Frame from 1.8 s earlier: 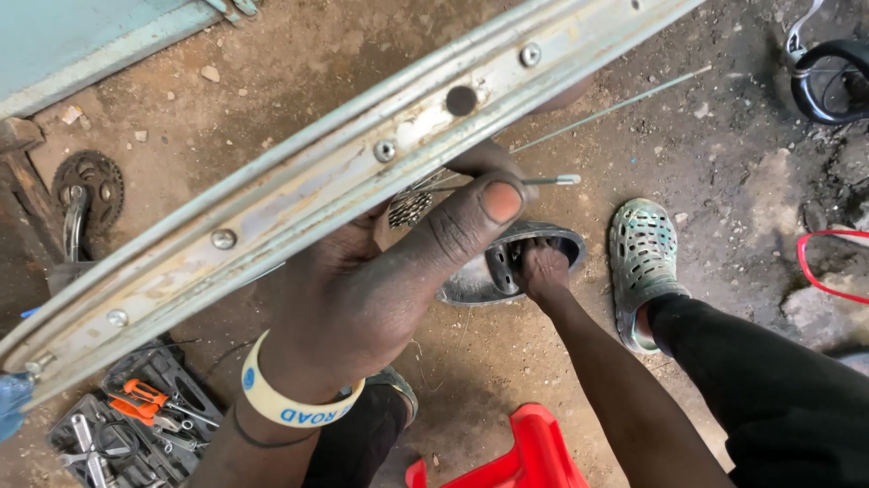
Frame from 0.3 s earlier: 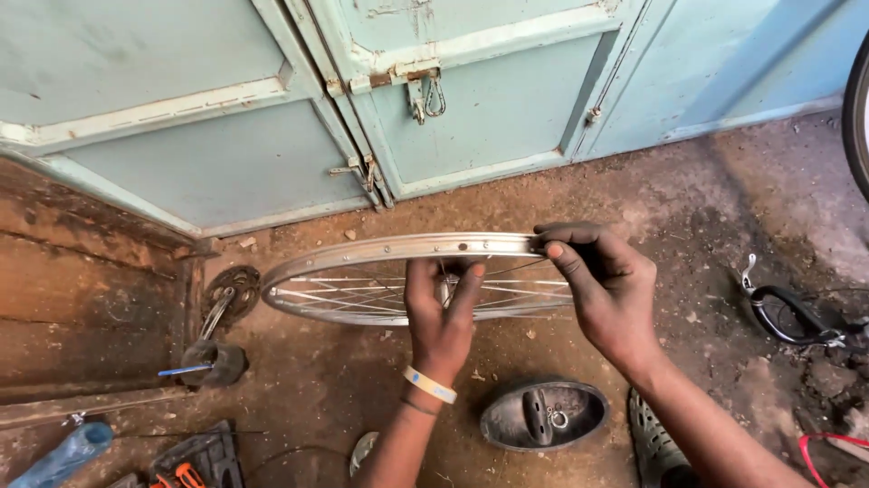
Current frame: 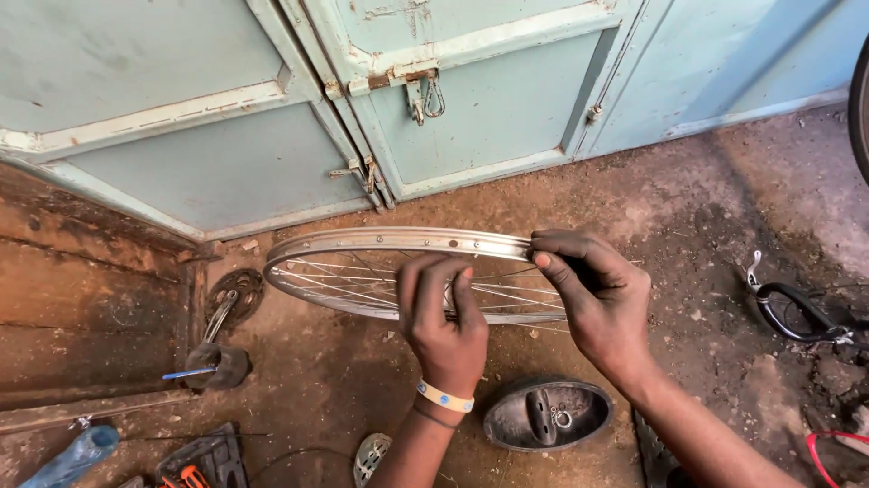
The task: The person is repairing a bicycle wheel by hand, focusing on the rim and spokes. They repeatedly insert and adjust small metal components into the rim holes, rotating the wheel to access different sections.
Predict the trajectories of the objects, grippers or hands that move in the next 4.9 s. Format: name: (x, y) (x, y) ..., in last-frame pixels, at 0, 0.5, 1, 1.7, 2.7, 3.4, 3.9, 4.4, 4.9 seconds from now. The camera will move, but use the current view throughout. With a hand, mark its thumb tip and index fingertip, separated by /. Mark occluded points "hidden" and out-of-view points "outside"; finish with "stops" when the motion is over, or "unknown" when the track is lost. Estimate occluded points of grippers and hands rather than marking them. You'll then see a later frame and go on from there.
silver spoked bicycle wheel: (434, 275) (443, 273) (444, 276) (444, 279) (447, 281) (442, 275) (443, 282) (452, 272) (452, 290)
left hand: (461, 266)/(469, 267) (515, 281)/(517, 284) (498, 294)/(526, 295) (531, 308)/(541, 305) (528, 293)/(541, 292) (451, 287)/(487, 279) (452, 297)/(486, 286) (455, 282)/(493, 278) (525, 315)/(518, 344)
right hand: (536, 254)/(531, 249) (544, 263)/(550, 253) (538, 279)/(543, 271) (567, 263)/(576, 259) (594, 249)/(602, 250) (564, 240)/(568, 243) (566, 251)/(575, 254) (575, 249)/(587, 251) (590, 247)/(599, 254)

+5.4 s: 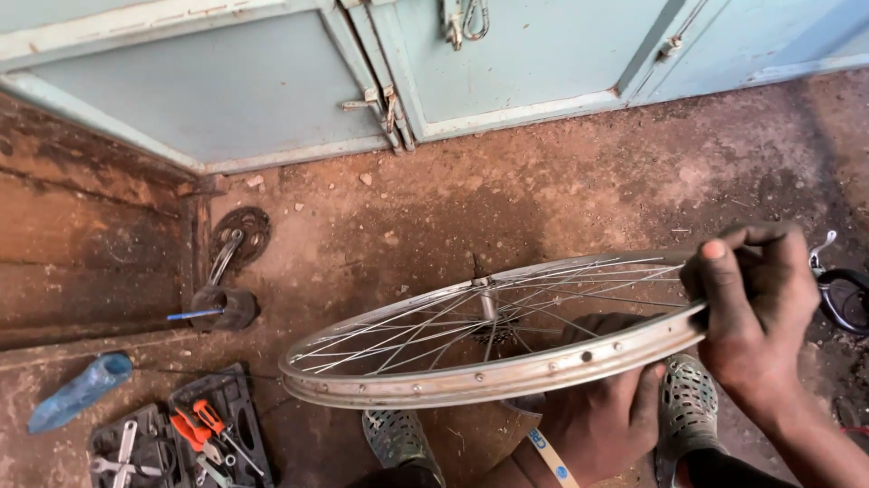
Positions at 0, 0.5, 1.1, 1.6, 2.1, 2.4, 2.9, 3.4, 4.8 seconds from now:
silver spoked bicycle wheel: (492, 329) (509, 311) (511, 313) (505, 298) (515, 308) (521, 287) (512, 279) (515, 280) (523, 276)
left hand: (660, 369)/(659, 330) (683, 386)/(683, 307) (683, 386)/(689, 333) (636, 391)/(657, 328) (612, 375)/(644, 361) (606, 372)/(629, 370) (529, 308)/(545, 309) (519, 316)/(534, 303) (545, 302)/(558, 304)
right hand: (714, 245)/(734, 253) (751, 217)/(729, 288) (749, 216)/(768, 228) (746, 206)/(763, 220) (756, 208)/(774, 219) (781, 195)/(796, 211) (759, 191)/(776, 206) (755, 192)/(768, 204) (764, 221)/(774, 229)

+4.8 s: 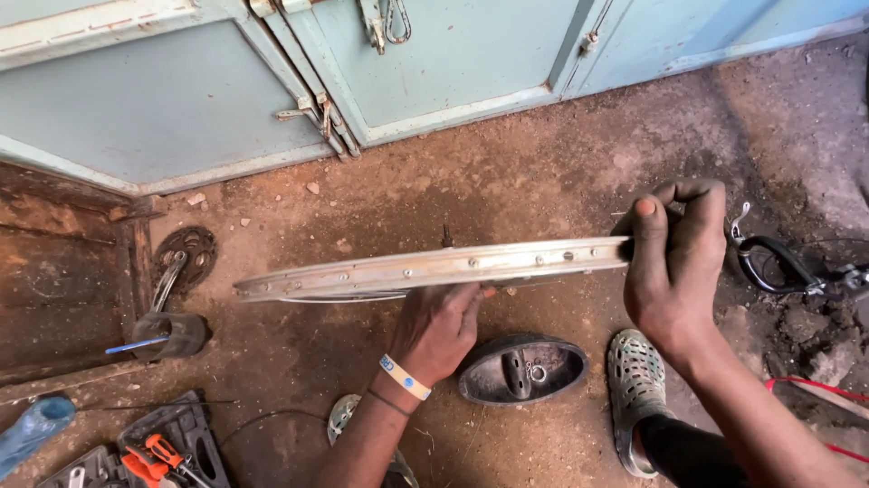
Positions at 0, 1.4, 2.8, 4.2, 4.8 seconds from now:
silver spoked bicycle wheel: (448, 270) (482, 243) (459, 259) (443, 264) (455, 239)
small metal spoke nipple: hidden hidden (491, 345) (464, 291) hidden
left hand: (479, 293)/(493, 294) (503, 291)/(510, 308) (485, 301)/(514, 278) (481, 294)/(502, 302) (512, 271)/(524, 273)
right hand: (648, 199)/(660, 205) (721, 176)/(728, 188) (649, 172)/(662, 180) (640, 174)/(642, 205) (647, 181)/(637, 210)

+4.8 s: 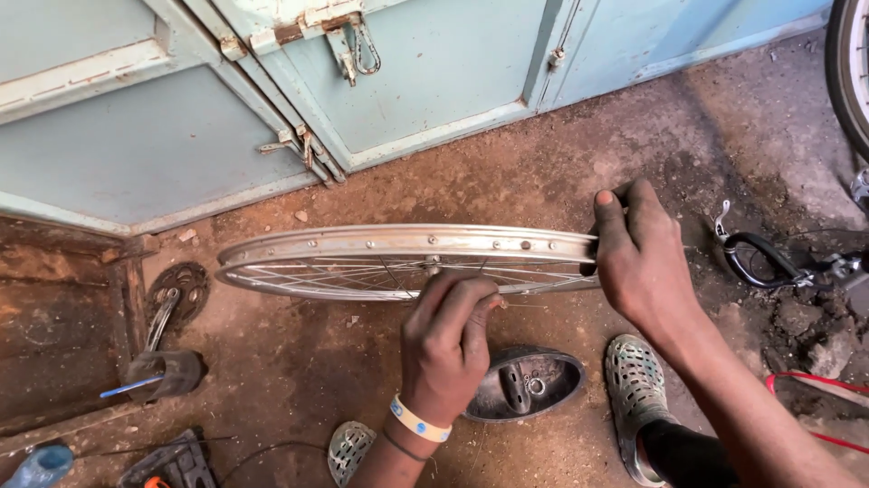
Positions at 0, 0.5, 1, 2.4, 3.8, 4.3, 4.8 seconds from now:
silver spoked bicycle wheel: (428, 263) (413, 263) (409, 268) (381, 300) (385, 271) (394, 248) (395, 249)
left hand: (480, 292)/(492, 293) (488, 285)/(490, 269) (492, 274)/(492, 270) (482, 279)/(506, 265) (486, 264)/(497, 277) (483, 258)/(498, 261) (486, 255)/(498, 258)
right hand: (605, 194)/(600, 223) (577, 222)/(571, 241) (555, 220)/(561, 230) (516, 274)/(516, 274) (539, 256)/(512, 261) (526, 243)/(516, 234) (527, 242)/(514, 245)

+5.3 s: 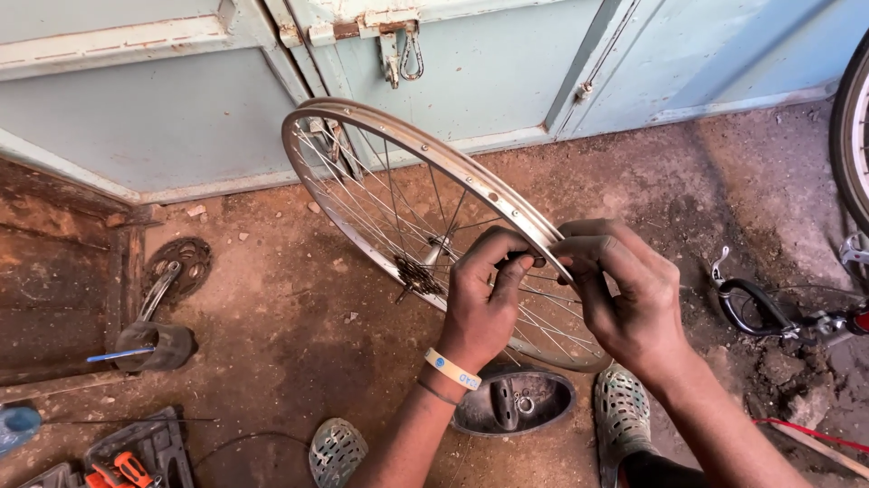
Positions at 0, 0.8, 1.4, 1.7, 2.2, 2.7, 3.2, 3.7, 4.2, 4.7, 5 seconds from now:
silver spoked bicycle wheel: (437, 244) (434, 246) (431, 247) (430, 246) (431, 247) (431, 248) (436, 249) (426, 256) (427, 255) (434, 265) (435, 268)
left hand: (527, 260)/(537, 263) (523, 260)/(538, 259) (522, 260)/(540, 262) (518, 261)/(536, 265) (521, 259)/(539, 262) (520, 261)/(535, 266) (539, 266)/(551, 257) (526, 271)/(544, 263) (509, 262)/(516, 256) (507, 262)/(520, 263) (513, 255)/(525, 256)
right hand: (572, 251)/(557, 251) (572, 258)/(553, 258) (554, 254)/(544, 257) (554, 256)/(546, 260) (552, 256)/(545, 259) (555, 258)/(541, 268) (576, 266)/(564, 265) (564, 270)/(562, 266) (545, 248)/(552, 278) (555, 233)/(557, 265) (563, 240)/(564, 271)

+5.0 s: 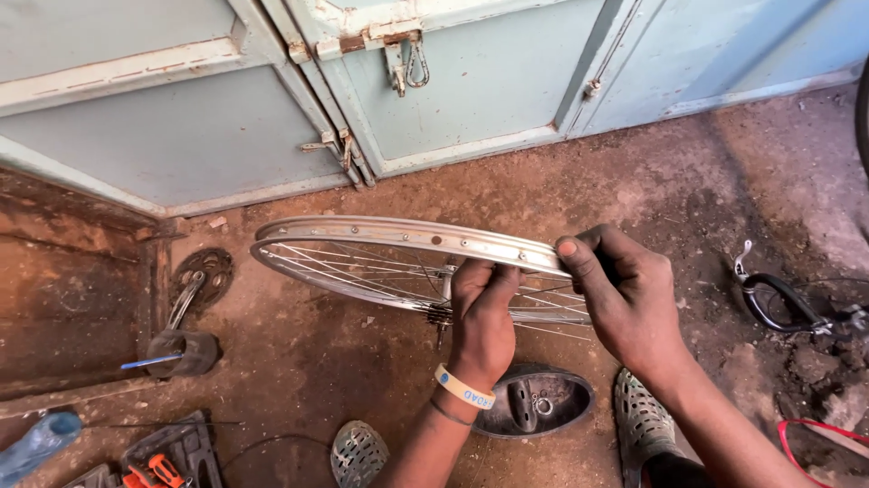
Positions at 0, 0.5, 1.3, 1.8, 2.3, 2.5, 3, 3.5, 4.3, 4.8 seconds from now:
silver spoked bicycle wheel: (441, 272) (445, 273) (445, 271) (449, 271) (449, 271) (445, 274) (444, 273) (442, 276) (430, 281) (421, 295)
left hand: (517, 257)/(529, 258) (525, 260)/(541, 265) (523, 264)/(544, 264) (518, 270)/(536, 276) (524, 273)/(533, 268) (518, 273)/(533, 274) (516, 275)/(523, 284) (496, 276)/(512, 273) (430, 316)/(457, 290) (392, 344)/(457, 307)
right hand: (565, 241)/(569, 272) (573, 243)/(574, 276) (569, 244)/(572, 279) (570, 253)/(576, 284) (570, 253)/(577, 286) (564, 258)/(573, 288) (566, 258)/(566, 284) (541, 286)/(555, 271) (572, 299)/(537, 256) (569, 310)/(542, 270)

